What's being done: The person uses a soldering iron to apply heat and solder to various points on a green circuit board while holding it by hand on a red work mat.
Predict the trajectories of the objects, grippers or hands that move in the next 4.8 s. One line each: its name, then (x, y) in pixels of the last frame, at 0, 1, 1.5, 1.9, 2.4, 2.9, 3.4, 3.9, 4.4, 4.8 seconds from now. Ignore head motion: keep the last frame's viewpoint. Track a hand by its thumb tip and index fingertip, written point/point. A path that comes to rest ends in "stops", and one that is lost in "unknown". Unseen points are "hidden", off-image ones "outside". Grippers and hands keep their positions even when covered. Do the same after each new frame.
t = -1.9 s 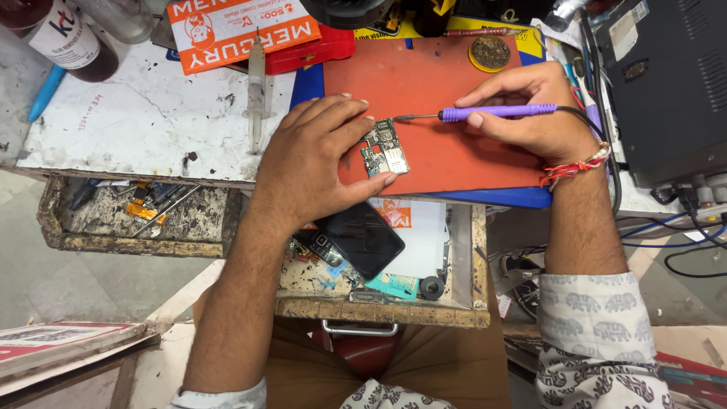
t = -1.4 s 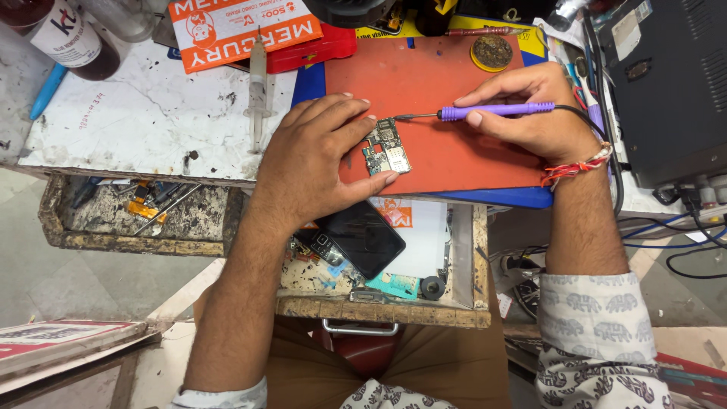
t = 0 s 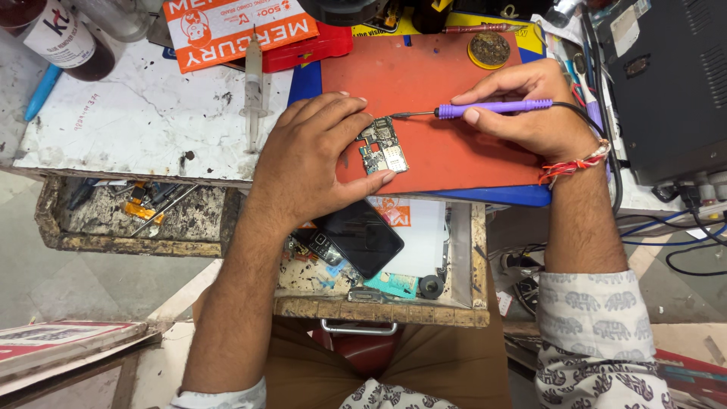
purple-handled soldering iron: (473, 109) (474, 110) (473, 109) (474, 109) (474, 109) (477, 107) (469, 113) (456, 115) (473, 109) (477, 106)
right hand: (468, 117)/(460, 101) (468, 117)/(462, 102) (468, 118)/(460, 103) (469, 117)/(461, 103) (469, 117)/(463, 103) (473, 116)/(464, 101) (467, 120)/(457, 108) (457, 124)/(445, 114) (470, 116)/(464, 103) (472, 113)/(465, 99)

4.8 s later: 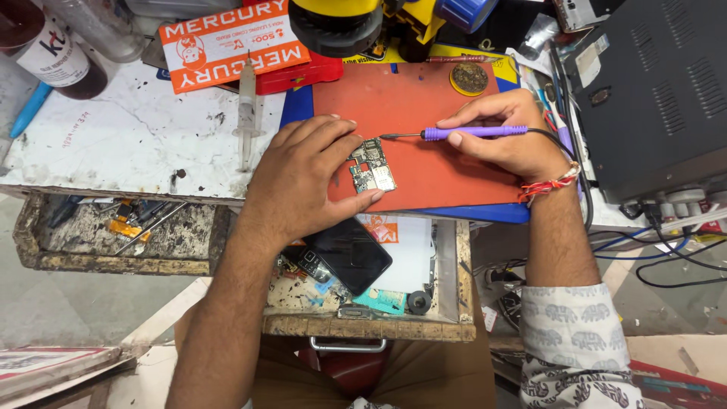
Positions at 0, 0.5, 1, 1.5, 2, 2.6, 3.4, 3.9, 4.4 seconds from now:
right hand: (451, 139)/(444, 126) (450, 140)/(442, 128) (451, 140)/(445, 130) (452, 142)/(446, 131) (451, 143)/(445, 130) (456, 149)/(451, 137) stops

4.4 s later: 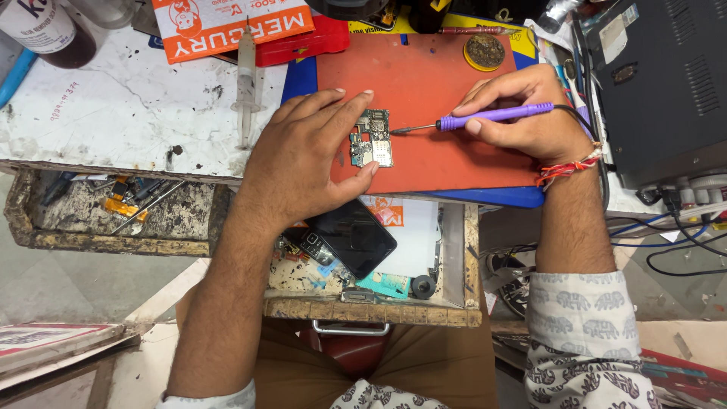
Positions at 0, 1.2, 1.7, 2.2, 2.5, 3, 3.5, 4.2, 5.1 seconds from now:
purple-handled soldering iron: (474, 118) (475, 120) (473, 120) (474, 120) (474, 120) (473, 118) (474, 118) (546, 69) (503, 90)
right hand: (469, 127)/(466, 115) (470, 131)/(468, 118) (469, 130)/(466, 117) (469, 130)/(467, 117) (470, 130)/(466, 116) (469, 127)/(466, 113) (469, 127)/(466, 113) (552, 62)/(539, 54) (500, 83)/(492, 80)

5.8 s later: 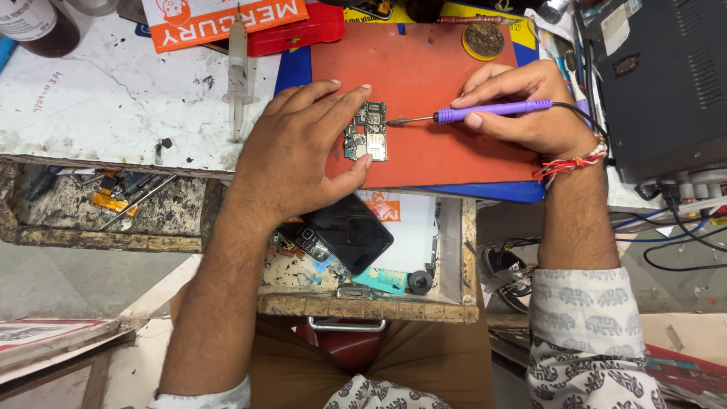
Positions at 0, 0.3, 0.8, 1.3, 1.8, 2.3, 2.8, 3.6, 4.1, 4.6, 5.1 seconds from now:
purple-handled soldering iron: (470, 112) (469, 113) (471, 113) (470, 111) (470, 109) (470, 111) (472, 113) (472, 113) (472, 113) (477, 100) (476, 88)

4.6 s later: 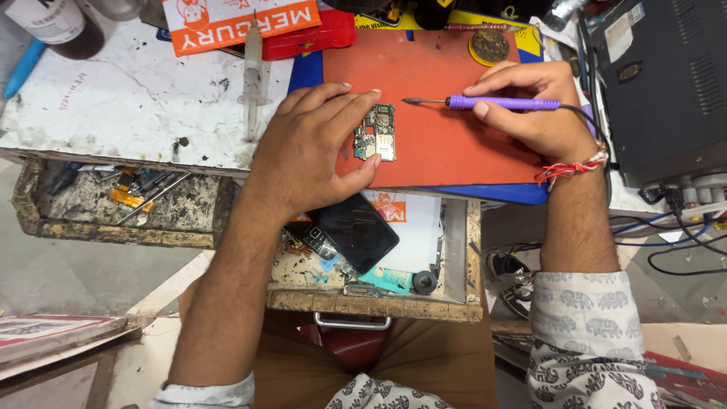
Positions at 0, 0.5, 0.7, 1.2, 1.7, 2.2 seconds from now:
purple-handled soldering iron: (482, 103) (480, 92) (472, 98) (501, 146) (558, 184) (502, 237)
right hand: (481, 110)/(473, 95) (476, 110)/(466, 93) (480, 119)/(460, 110) (494, 159)/(490, 142) (571, 170)/(546, 181) (497, 254)/(486, 237)

